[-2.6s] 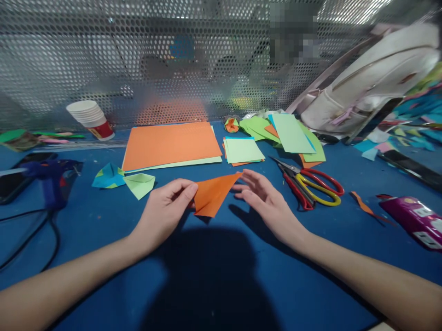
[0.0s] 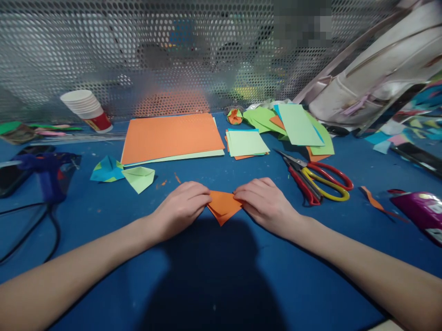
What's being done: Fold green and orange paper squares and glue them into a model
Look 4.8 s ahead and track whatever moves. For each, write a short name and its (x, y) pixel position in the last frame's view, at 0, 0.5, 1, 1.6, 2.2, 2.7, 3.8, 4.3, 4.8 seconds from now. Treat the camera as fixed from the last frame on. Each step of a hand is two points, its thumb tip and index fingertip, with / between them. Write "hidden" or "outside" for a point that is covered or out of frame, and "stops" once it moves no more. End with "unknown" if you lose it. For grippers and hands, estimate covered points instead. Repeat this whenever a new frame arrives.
left hand: (208, 201)/(213, 204) (209, 206)/(214, 210) (209, 209)/(215, 214) (210, 210)/(216, 213) (221, 239)/(227, 236) (231, 268)/(227, 244) (236, 281)/(232, 243) (231, 279)/(232, 238) (231, 260)/(234, 236)
right hand: (242, 198)/(234, 201) (242, 202)/(232, 201) (235, 211)/(228, 215) (235, 212)/(228, 214) (234, 213)/(227, 213) (242, 216)/(223, 211) (208, 218)/(191, 189) (236, 235)/(222, 193) (236, 266)/(219, 206)

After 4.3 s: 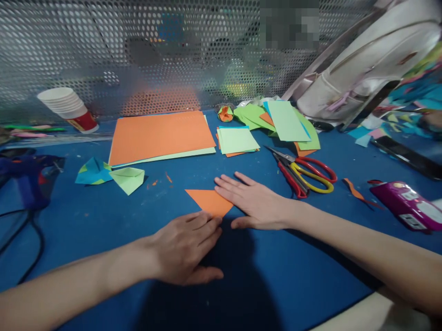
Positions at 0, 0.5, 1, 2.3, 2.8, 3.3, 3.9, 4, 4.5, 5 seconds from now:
small orange paper square: (213, 201) (208, 201) (212, 205) (217, 202) (219, 202) (216, 186) (218, 206) (218, 207) (218, 209) (215, 213)
left hand: (222, 274)/(224, 234) (222, 256)/(225, 232) (219, 211)/(217, 204) (211, 225)/(199, 194) (204, 197)/(207, 193) (202, 191)/(203, 193) (203, 191)/(207, 187) (203, 193)/(204, 190) (194, 195)/(197, 199) (189, 191)/(195, 195)
right hand: (228, 231)/(213, 190) (228, 261)/(211, 204) (226, 261)/(210, 203) (238, 249)/(232, 209) (236, 203)/(229, 184) (241, 187)/(240, 166) (238, 206)/(233, 166) (238, 206)/(230, 169) (239, 204)/(227, 173) (238, 206)/(220, 193)

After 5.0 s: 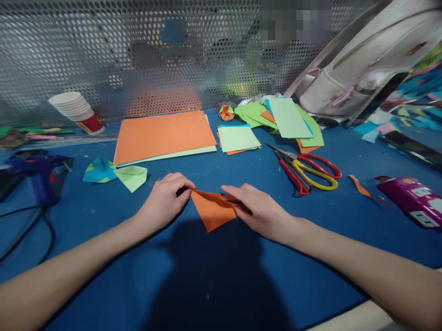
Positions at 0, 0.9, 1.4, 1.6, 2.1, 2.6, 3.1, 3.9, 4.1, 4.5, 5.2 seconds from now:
left hand: (190, 188)/(195, 192) (183, 187)/(196, 185) (214, 222)/(220, 212) (215, 221)/(221, 213) (204, 219)/(211, 202) (204, 216)/(213, 203) (203, 217)/(207, 194) stops
right hand: (237, 202)/(219, 190) (230, 212)/(220, 214) (230, 212)/(222, 215) (229, 212)/(221, 215) (247, 214)/(244, 221) (216, 251)/(207, 203) (257, 284)/(238, 217) (217, 252)/(211, 205) (217, 251)/(211, 206) (218, 244)/(210, 207) (226, 220)/(212, 202)

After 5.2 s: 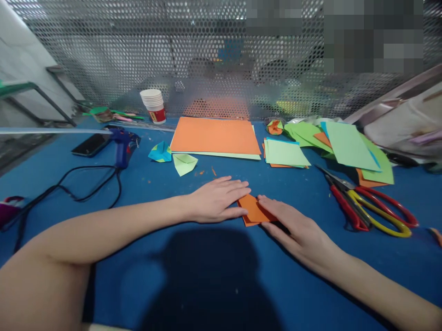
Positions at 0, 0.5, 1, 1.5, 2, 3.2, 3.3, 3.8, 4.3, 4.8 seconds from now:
small orange paper square: (253, 211) (259, 199) (258, 206) (247, 186) (244, 184) (243, 171) (242, 172) (248, 178) (245, 185) (246, 189)
left hand: (245, 214)/(250, 193) (243, 196)/(251, 187) (247, 199)/(254, 191) (241, 175)/(235, 163) (235, 168)/(239, 166) (231, 164)/(241, 159) (228, 161)/(238, 156) (235, 164)/(244, 161) (235, 166)/(242, 161) (236, 168)/(244, 163)
right hand: (267, 224)/(257, 201) (279, 201)/(264, 197) (274, 190)/(264, 194) (259, 179)/(255, 184) (261, 181)/(256, 180) (260, 180)/(261, 181) (257, 183)/(258, 183) (263, 173)/(261, 168) (264, 176)/(256, 175) (267, 176)/(255, 181)

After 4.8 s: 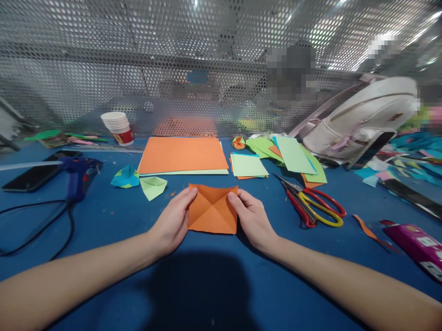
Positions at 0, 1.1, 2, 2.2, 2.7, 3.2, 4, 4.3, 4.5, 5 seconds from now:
left hand: (201, 189)/(210, 183) (201, 188)/(207, 187) (202, 189)/(209, 185) (203, 189)/(211, 186) (205, 190)/(211, 190) (207, 195)/(212, 193) (208, 196)/(216, 194) (210, 198)/(217, 194) (211, 201)/(217, 192) (213, 204)/(213, 197)
right hand: (229, 194)/(221, 199) (229, 194)/(223, 195) (224, 198)/(222, 199) (226, 197)/(219, 200) (224, 201)/(218, 203) (220, 206)/(217, 204) (221, 209)/(217, 207) (225, 205)/(217, 212) (227, 202)/(218, 211) (223, 204)/(223, 206)

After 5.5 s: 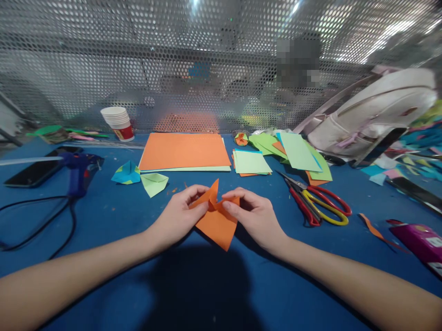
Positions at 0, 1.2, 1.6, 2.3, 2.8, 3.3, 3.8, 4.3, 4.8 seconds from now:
small orange paper square: (218, 214) (218, 213) (218, 214) (222, 222) stops
left hand: (214, 203)/(217, 196) (212, 203)/(221, 200) (212, 201)/(222, 200) (216, 207)/(224, 215) (213, 216)/(225, 209) (218, 217)/(216, 211) (211, 212)/(215, 212) (217, 210)/(215, 212) (216, 212)/(215, 213)

